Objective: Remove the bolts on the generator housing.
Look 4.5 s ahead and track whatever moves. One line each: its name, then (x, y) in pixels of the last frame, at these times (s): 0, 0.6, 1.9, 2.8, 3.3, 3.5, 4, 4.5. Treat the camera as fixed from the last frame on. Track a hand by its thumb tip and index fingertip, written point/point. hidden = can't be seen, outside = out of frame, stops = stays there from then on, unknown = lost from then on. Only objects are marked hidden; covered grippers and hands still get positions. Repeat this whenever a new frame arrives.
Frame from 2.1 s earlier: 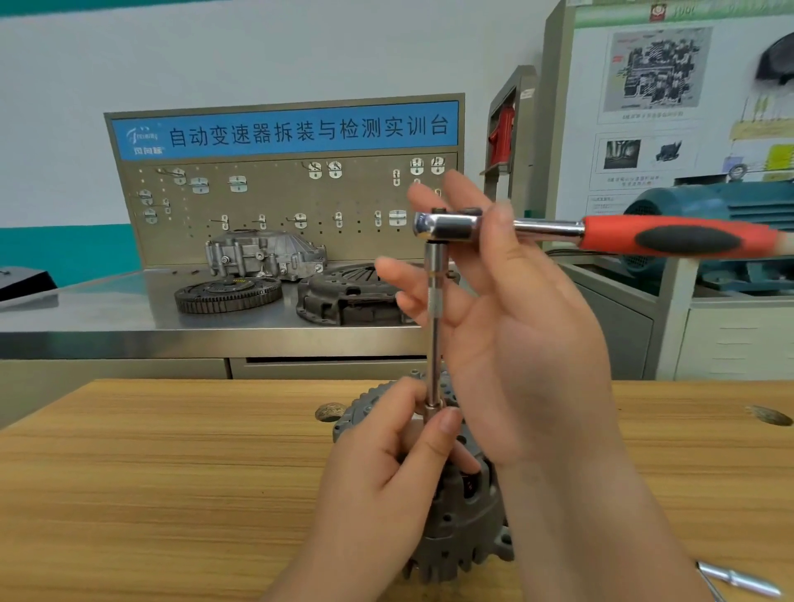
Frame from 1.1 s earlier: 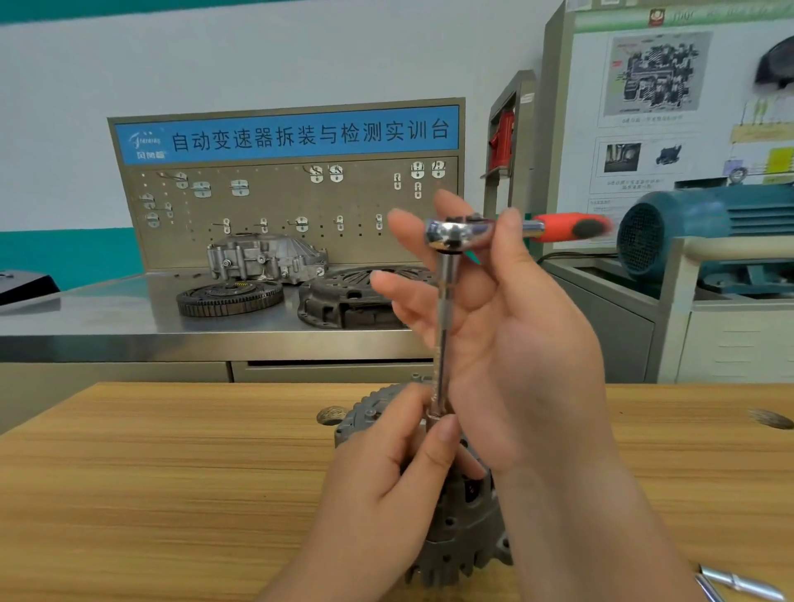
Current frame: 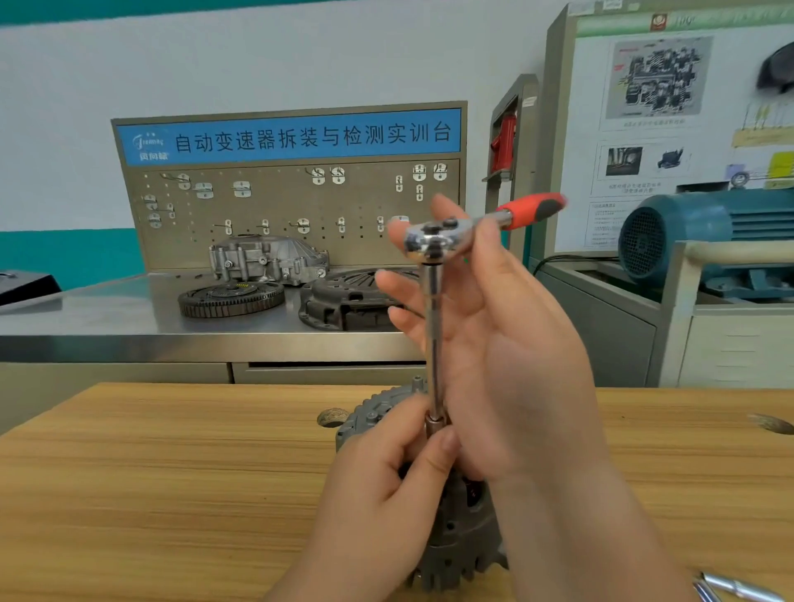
red-handled ratchet wrench with extension and socket: (501, 218) (556, 241) (522, 225) (527, 229) (498, 229) (546, 237) (550, 246) (557, 252)
left hand: (465, 437)/(476, 415) (463, 432)/(475, 408) (461, 423)/(480, 405) (463, 429)/(485, 404) (461, 431)/(487, 400) (463, 427)/(476, 406) (463, 436)/(481, 411) (466, 440)/(479, 403)
right hand: (476, 219)/(418, 199) (471, 224)/(435, 184) (505, 221)/(413, 202) (512, 224)/(432, 198) (511, 224)/(426, 209) (451, 240)/(428, 186) (457, 238)/(428, 183) (471, 232)/(433, 176)

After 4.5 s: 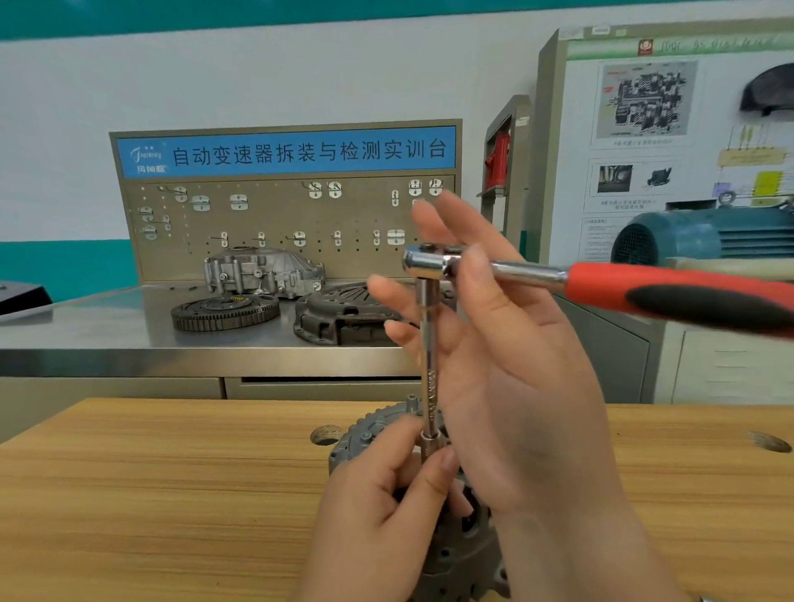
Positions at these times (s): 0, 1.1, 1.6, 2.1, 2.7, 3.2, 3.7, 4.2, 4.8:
red-handled ratchet wrench with extension and socket: (548, 278) (524, 255) (517, 250) (517, 250) (531, 259) (538, 284) (540, 275) (524, 279) (548, 266)
right hand: (463, 260)/(426, 203) (510, 252)/(423, 222) (491, 256)/(409, 223) (499, 246)/(416, 225) (456, 265)/(410, 209) (446, 256)/(419, 204) (454, 265)/(426, 215) (439, 266)/(419, 207) (476, 257)/(422, 208)

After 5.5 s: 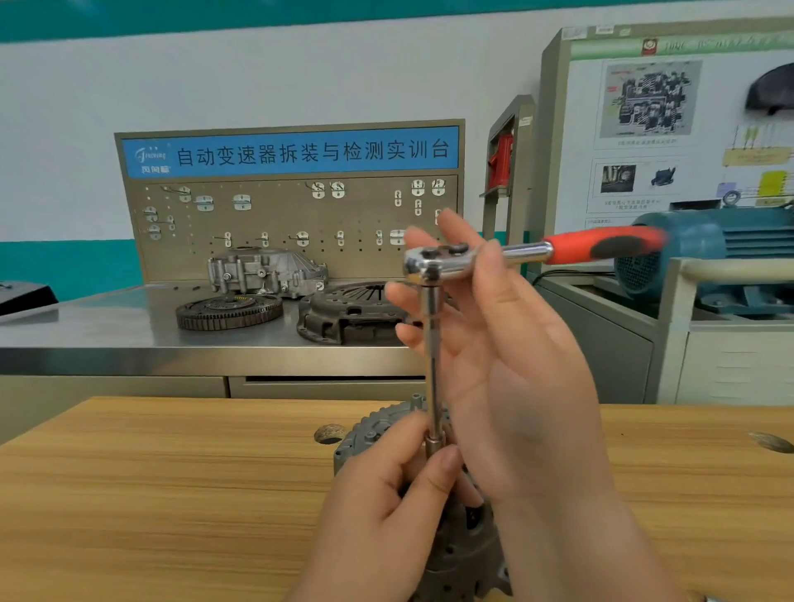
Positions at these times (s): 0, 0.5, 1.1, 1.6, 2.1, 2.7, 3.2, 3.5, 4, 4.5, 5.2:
red-handled ratchet wrench with extension and socket: (533, 252) (550, 263) (535, 281) (537, 278) (540, 280) (547, 260) (534, 253) (546, 275) (552, 273) (546, 273) (535, 257)
right hand: (479, 249)/(424, 218) (470, 257)/(434, 210) (456, 261)/(425, 204) (455, 260)/(427, 204) (455, 260)/(425, 201) (502, 247)/(431, 216) (503, 249)/(428, 222) (473, 254)/(433, 201) (478, 253)/(431, 206) (459, 257)/(418, 211) (500, 252)/(436, 222)

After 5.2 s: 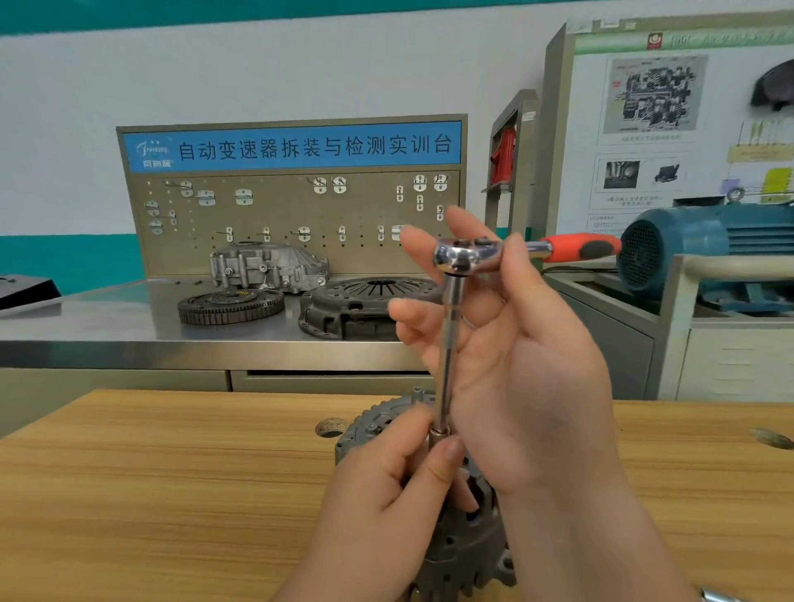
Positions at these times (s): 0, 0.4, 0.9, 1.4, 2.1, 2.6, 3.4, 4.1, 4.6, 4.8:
red-handled ratchet wrench with extension and socket: (537, 249) (540, 251) (529, 248) (528, 245) (527, 274) (533, 269) (562, 258) (555, 255) (539, 247) (545, 248)
left hand: (462, 444)/(482, 414) (460, 439)/(477, 420) (459, 441)/(475, 419) (453, 436)/(467, 432) (457, 443)/(467, 413) (457, 446)/(478, 410) (456, 444)/(473, 415) (454, 438)/(482, 421) (464, 442)/(481, 425) (462, 434)/(468, 420)
right hand: (502, 243)/(438, 214) (503, 244)/(432, 210) (503, 246)/(438, 212) (481, 237)/(433, 211) (439, 257)/(424, 197) (453, 254)/(434, 199) (475, 242)/(444, 202) (486, 231)/(422, 195) (486, 241)/(408, 209) (476, 242)/(435, 198)

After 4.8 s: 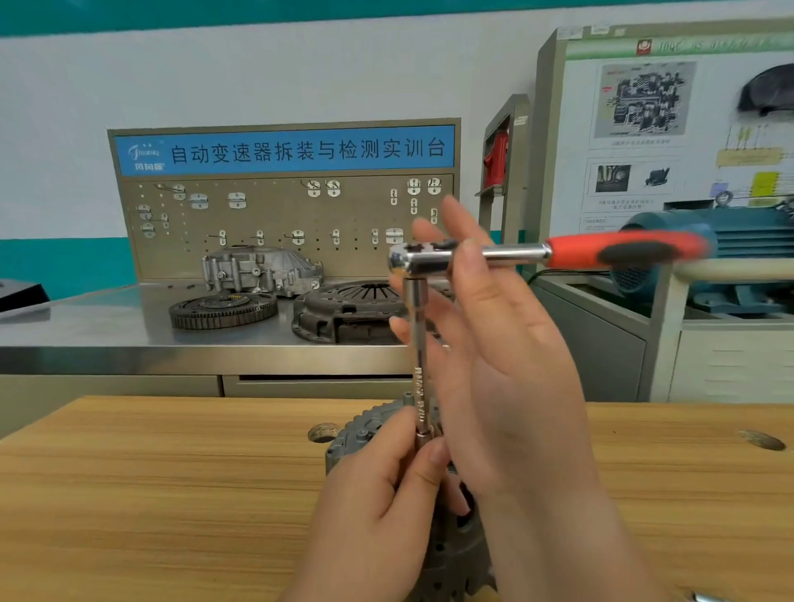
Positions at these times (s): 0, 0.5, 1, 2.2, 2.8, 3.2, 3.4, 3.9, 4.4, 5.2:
red-handled ratchet wrench with extension and socket: (531, 253) (529, 275) (511, 271) (512, 247) (518, 255) (501, 247) (527, 271) (524, 272) (525, 266) (518, 257)
left hand: (450, 441)/(458, 426) (447, 446)/(459, 420) (447, 450)/(465, 419) (445, 451)/(461, 427) (440, 438)/(456, 434) (443, 446)/(473, 414) (449, 454)/(457, 425) (453, 453)/(459, 426) (455, 447)/(455, 424) (450, 455)/(466, 432)
right hand: (461, 248)/(421, 204) (445, 255)/(424, 200) (434, 262)/(410, 208) (483, 242)/(413, 221) (433, 229)/(405, 195) (461, 239)/(402, 212) (439, 249)/(411, 204) (444, 243)/(421, 212) (431, 253)/(415, 214) (490, 244)/(435, 217)

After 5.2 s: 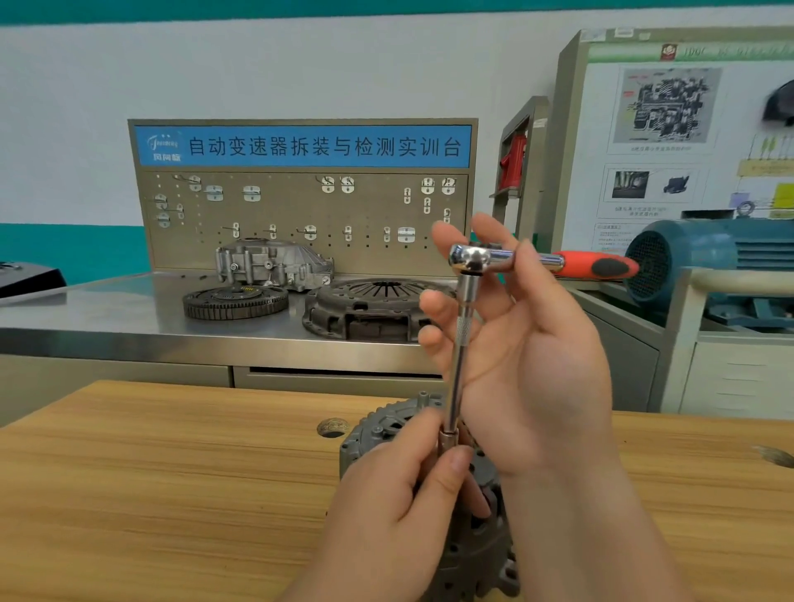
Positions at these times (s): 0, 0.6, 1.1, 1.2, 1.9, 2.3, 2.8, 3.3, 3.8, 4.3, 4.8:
red-handled ratchet wrench with extension and socket: (550, 262) (548, 264) (553, 261) (553, 263) (574, 266) (540, 261) (539, 263) (545, 263) (543, 262) (529, 257) (535, 257)
left hand: (472, 457)/(486, 435) (472, 451)/(487, 433) (469, 452)/(492, 422) (468, 455)/(491, 425) (475, 459)/(480, 429) (469, 459)/(491, 420) (471, 455)/(494, 415) (469, 451)/(498, 415) (468, 458)/(495, 419) (467, 452)/(489, 416) (466, 456)/(486, 427)
right hand: (522, 248)/(466, 218) (518, 245)/(464, 224) (510, 245)/(463, 228) (513, 251)/(469, 226) (488, 255)/(470, 231) (517, 250)/(472, 226) (519, 252)/(474, 224) (505, 245)/(473, 233) (498, 248)/(461, 231) (488, 249)/(449, 228) (494, 247)/(457, 226)

